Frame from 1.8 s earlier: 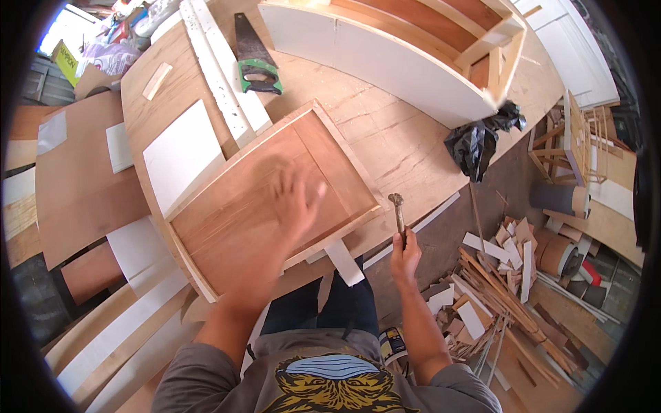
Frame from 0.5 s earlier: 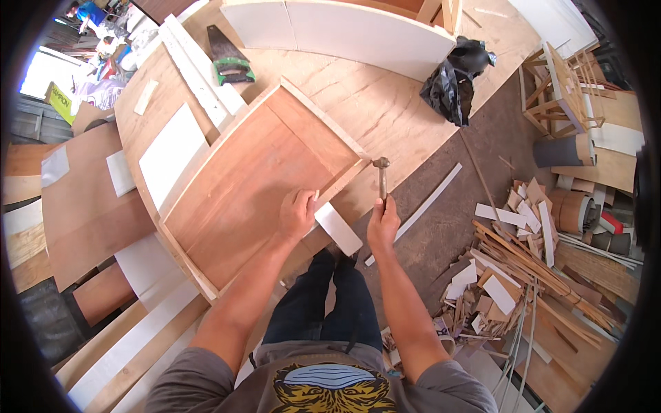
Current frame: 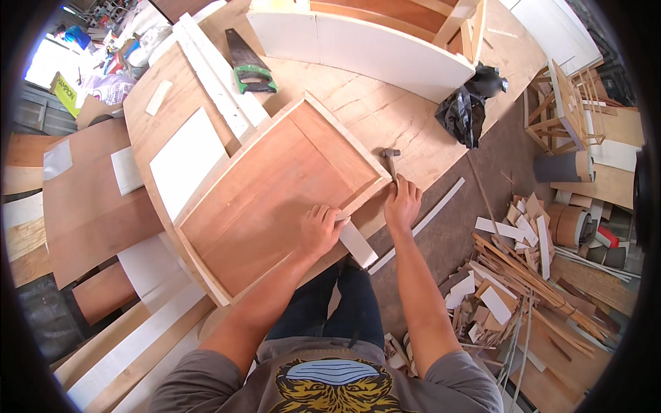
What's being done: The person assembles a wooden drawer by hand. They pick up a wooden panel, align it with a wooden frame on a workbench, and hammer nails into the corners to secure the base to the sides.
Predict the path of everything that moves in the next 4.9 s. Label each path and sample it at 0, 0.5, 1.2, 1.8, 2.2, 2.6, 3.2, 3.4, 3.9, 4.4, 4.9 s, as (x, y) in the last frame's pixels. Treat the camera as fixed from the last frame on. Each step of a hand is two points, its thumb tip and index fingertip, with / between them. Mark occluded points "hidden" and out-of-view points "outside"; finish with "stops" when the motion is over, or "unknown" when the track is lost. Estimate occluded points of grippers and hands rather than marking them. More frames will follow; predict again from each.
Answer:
shallow wooden drawer with plywood base: (279, 196) (279, 191) (274, 191) (269, 200) (268, 200) (274, 205) (285, 206) (286, 205) (286, 210) (291, 211) (276, 210)
left hand: (344, 221)/(338, 212) (344, 217)/(338, 209) (319, 266)/(303, 245) (298, 276)/(271, 267) (261, 282)/(237, 286) (237, 278)/(227, 283) (229, 272)/(227, 281) (228, 270)/(225, 277) (224, 272)/(222, 280) (216, 269)/(222, 275) (196, 260)/(208, 265)
right hand: (395, 185)/(400, 175) (393, 170)/(383, 173) (387, 154)/(383, 157) (384, 145)/(384, 149) (387, 144)/(385, 146) (398, 157)/(396, 159) (389, 165)/(393, 162) (381, 158)/(386, 153) (376, 165)/(381, 166) (378, 159)/(377, 158) (377, 155)/(376, 158)

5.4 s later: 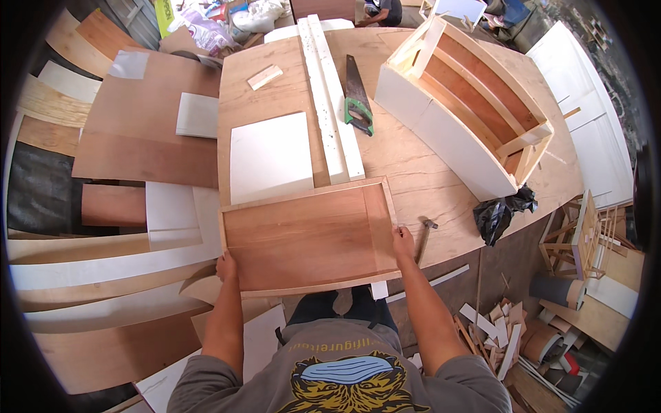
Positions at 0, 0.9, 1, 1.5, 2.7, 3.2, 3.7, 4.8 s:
claw hammer with wooden handle: (423, 239) (437, 234) (431, 222) (372, 195) (374, 196) (374, 195) (371, 194) (367, 194)
left hand: (228, 249)/(225, 255) (348, 213)/(335, 192) stops
right hand: (395, 226)/(396, 232) (433, 242)/(438, 244) (426, 234)/(430, 235) (374, 207)/(379, 197) (373, 209)/(381, 198) (371, 210)/(378, 199) stops

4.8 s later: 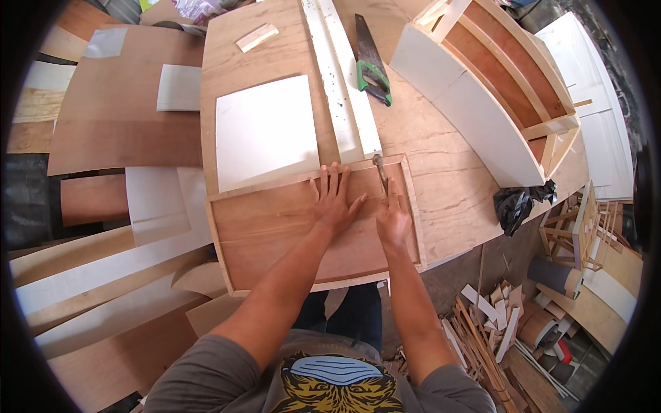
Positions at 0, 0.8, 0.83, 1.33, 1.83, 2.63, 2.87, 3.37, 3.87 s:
claw hammer with wooden handle: (383, 177) (381, 182) (381, 182) (380, 180) (378, 182) (396, 178) stops

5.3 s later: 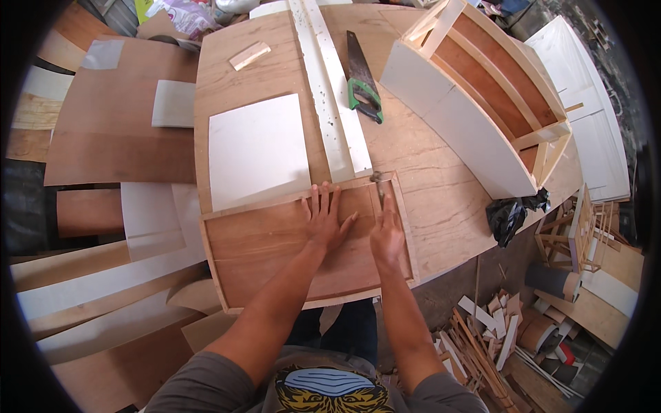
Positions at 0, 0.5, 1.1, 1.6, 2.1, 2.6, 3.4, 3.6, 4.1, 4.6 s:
shallow wooden drawer with plywood base: hidden hidden hidden hidden hidden (308, 243) (294, 238) (295, 239) (295, 243) (302, 246)
claw hammer with wooden handle: (380, 193) (374, 193) (375, 195) (379, 195) (372, 195) (381, 197) (393, 194) (393, 194) (392, 176) (383, 166)
right hand: (380, 212)/(389, 194) (378, 213)/(384, 195) (378, 214)/(384, 197) (380, 212)/(387, 196) (376, 214)/(381, 196) (384, 214)/(393, 199) (389, 210)/(394, 214) (390, 207)/(396, 209) (398, 187)/(398, 180) (394, 172)/(389, 166)

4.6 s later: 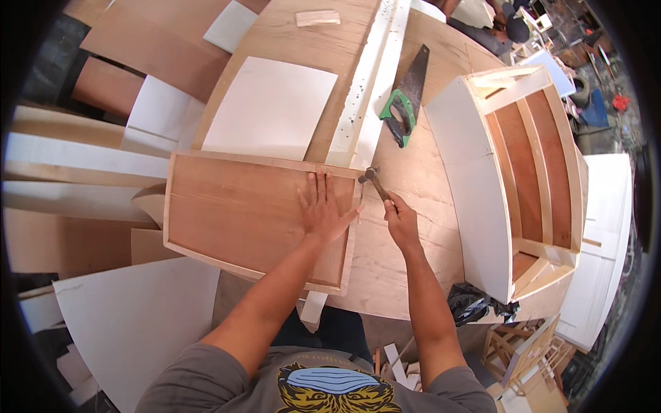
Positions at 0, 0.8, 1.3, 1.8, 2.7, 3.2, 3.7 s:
claw hammer with wooden handle: (380, 189) (379, 180) (382, 180) (384, 179) (374, 185) (379, 182) (379, 214)
right hand: (387, 201)/(386, 192) (389, 190)/(388, 181) (391, 192)/(390, 183) (393, 191)/(392, 181) (386, 193)/(385, 181) (390, 193)/(389, 182) (367, 226)/(370, 221)

